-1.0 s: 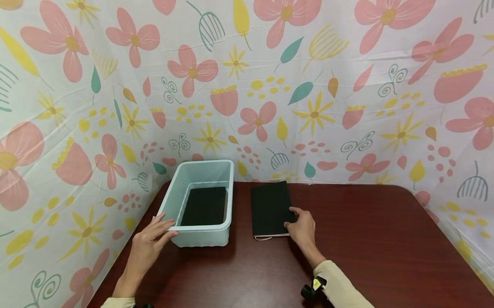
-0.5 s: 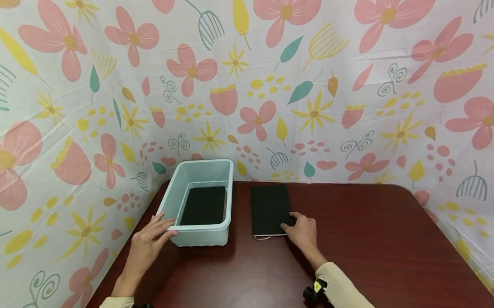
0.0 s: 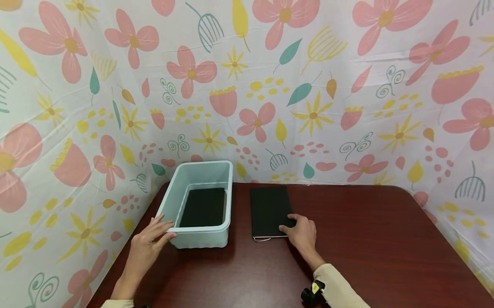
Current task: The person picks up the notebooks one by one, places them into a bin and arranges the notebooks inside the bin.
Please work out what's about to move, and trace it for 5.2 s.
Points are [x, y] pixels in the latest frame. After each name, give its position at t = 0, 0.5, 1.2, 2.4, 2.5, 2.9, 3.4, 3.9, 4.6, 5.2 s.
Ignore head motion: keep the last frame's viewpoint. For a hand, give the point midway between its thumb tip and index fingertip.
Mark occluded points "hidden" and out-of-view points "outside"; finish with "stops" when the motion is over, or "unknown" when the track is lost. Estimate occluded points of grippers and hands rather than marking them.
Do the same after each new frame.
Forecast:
black notebook with ribbon bookmark: [271, 211] [271, 211] [271, 211] [271, 210] [270, 210] [270, 210] [269, 209] [269, 209] [275, 192] [266, 180]
right hand: [293, 220] [292, 220] [292, 220] [293, 217] [293, 217] [292, 217] [290, 214] [292, 212] [302, 196] [294, 183]

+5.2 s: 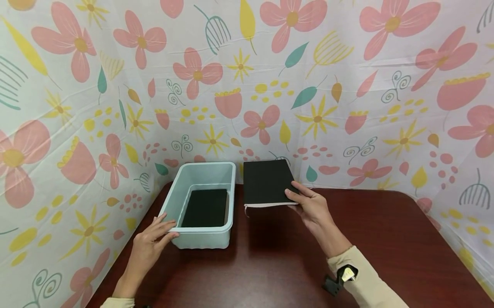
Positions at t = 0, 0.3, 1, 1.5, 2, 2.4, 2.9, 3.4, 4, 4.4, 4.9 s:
black notebook with ribbon bookmark: [269, 182] [257, 175] [230, 176] [214, 184] [207, 188] [204, 191] [201, 196] [200, 200] [199, 203] [201, 204] [204, 207]
right hand: [298, 186] [287, 178] [257, 176] [240, 180] [229, 183] [224, 185] [219, 187] [219, 190] [222, 192] [219, 195] [223, 193]

